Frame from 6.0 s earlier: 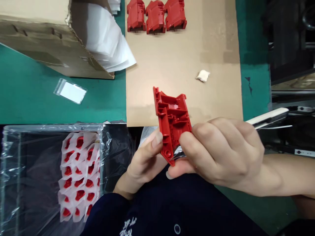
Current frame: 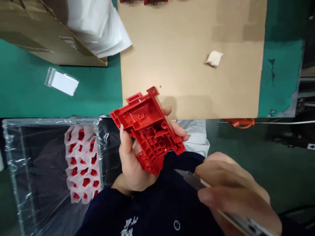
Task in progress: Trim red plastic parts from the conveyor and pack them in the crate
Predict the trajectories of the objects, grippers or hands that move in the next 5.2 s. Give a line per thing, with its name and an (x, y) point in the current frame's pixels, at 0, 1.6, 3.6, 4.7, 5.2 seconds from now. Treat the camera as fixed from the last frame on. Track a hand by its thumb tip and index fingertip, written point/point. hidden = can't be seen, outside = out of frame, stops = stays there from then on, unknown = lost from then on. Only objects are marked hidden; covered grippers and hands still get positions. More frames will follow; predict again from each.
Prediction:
red plastic housing half: (147, 129) (155, 135) (165, 83) hidden (165, 74)
white utility knife: (224, 206) (207, 199) hidden outside outside
left hand: (119, 125)/(162, 112) (133, 136)/(169, 123) (173, 102)/(157, 68) unknown
right hand: (216, 200)/(199, 194) (191, 178)/(186, 188) unknown

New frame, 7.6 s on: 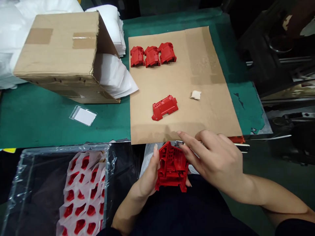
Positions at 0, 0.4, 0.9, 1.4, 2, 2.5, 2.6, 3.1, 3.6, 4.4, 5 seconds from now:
red plastic housing half: (164, 108) (164, 108) (164, 108) (164, 108) (164, 108) (164, 108) (164, 108) (164, 108) (164, 108) (164, 108) (181, 120)
red plastic housing half: hidden (172, 168) (171, 168) (168, 167) (171, 172) (170, 170) (170, 170) (169, 168) (168, 163) (154, 143) (170, 142)
white utility knife: (212, 146) (212, 146) (210, 147) (205, 143) (209, 136) (209, 147) (209, 146) (206, 140) (175, 140) (186, 79) (192, 82)
right hand: (181, 145)/(179, 134) (179, 148)/(179, 139) (178, 147)/(180, 139) (176, 146)/(177, 137) (182, 134)/(182, 127) (177, 150)/(179, 140) (177, 148)/(179, 139) (179, 143)/(179, 134) (168, 136)/(166, 139) (177, 80)/(184, 80) (203, 118)/(196, 136)

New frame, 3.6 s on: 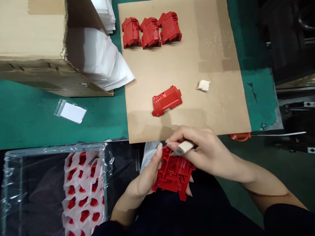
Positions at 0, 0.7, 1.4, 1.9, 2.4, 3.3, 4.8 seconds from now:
red plastic housing half: (167, 101) (167, 101) (187, 119) (175, 144) (170, 145) (167, 158) (174, 121)
red plastic housing half: (173, 172) (156, 149) (174, 145) (175, 162) (176, 161) (176, 158) (176, 116)
white utility knife: (183, 148) (196, 67) (198, 70) stops
left hand: (161, 146)/(179, 142) (143, 128)/(175, 142) (157, 127)/(182, 134) (150, 138)/(183, 137) (150, 136)/(170, 132) (155, 176)/(156, 126) (142, 115)/(149, 103)
right hand: (173, 142)/(171, 145) (181, 67)/(190, 67) (218, 120)/(205, 139) (202, 162)/(196, 176) (193, 187)/(177, 161) (181, 185)/(171, 155) (177, 136)/(182, 120)

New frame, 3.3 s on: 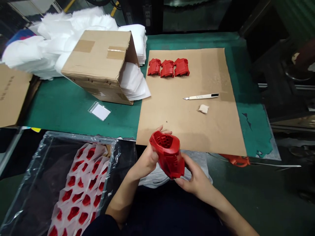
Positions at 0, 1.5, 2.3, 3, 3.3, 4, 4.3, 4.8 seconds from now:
red plastic housing half: (165, 156) (176, 131) (173, 124) stops
red plastic housing half: (172, 153) (178, 126) (175, 119) (176, 119) (176, 120) (176, 120) (175, 118) (174, 117)
small beige cloth pad: (203, 109) (203, 109) (183, 115) (187, 121) (184, 120) (186, 121) (185, 118) (181, 121)
left hand: (155, 154)/(161, 128) (153, 118)/(159, 112) (165, 109)/(170, 117) (166, 109)/(170, 117) (165, 109)/(170, 117) (166, 109)/(169, 118) (164, 108)/(168, 116) (163, 108)/(169, 114)
right hand: (173, 176)/(169, 154) (177, 142)/(182, 130) (185, 114)/(183, 116) (185, 120)/(187, 118) (182, 118)/(185, 122) (182, 119)/(185, 125) (182, 117)/(183, 122) (181, 119)/(179, 123)

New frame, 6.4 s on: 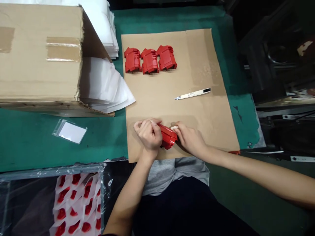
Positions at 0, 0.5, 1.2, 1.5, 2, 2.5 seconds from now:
small beige cloth pad: (174, 128) (178, 132) (176, 128) (174, 133) (175, 135) (176, 135)
right hand: (176, 130)/(173, 130) (177, 132)/(174, 131) (178, 131)/(176, 130) (175, 137)/(175, 136) (174, 137)/(174, 137) (173, 135)/(173, 134)

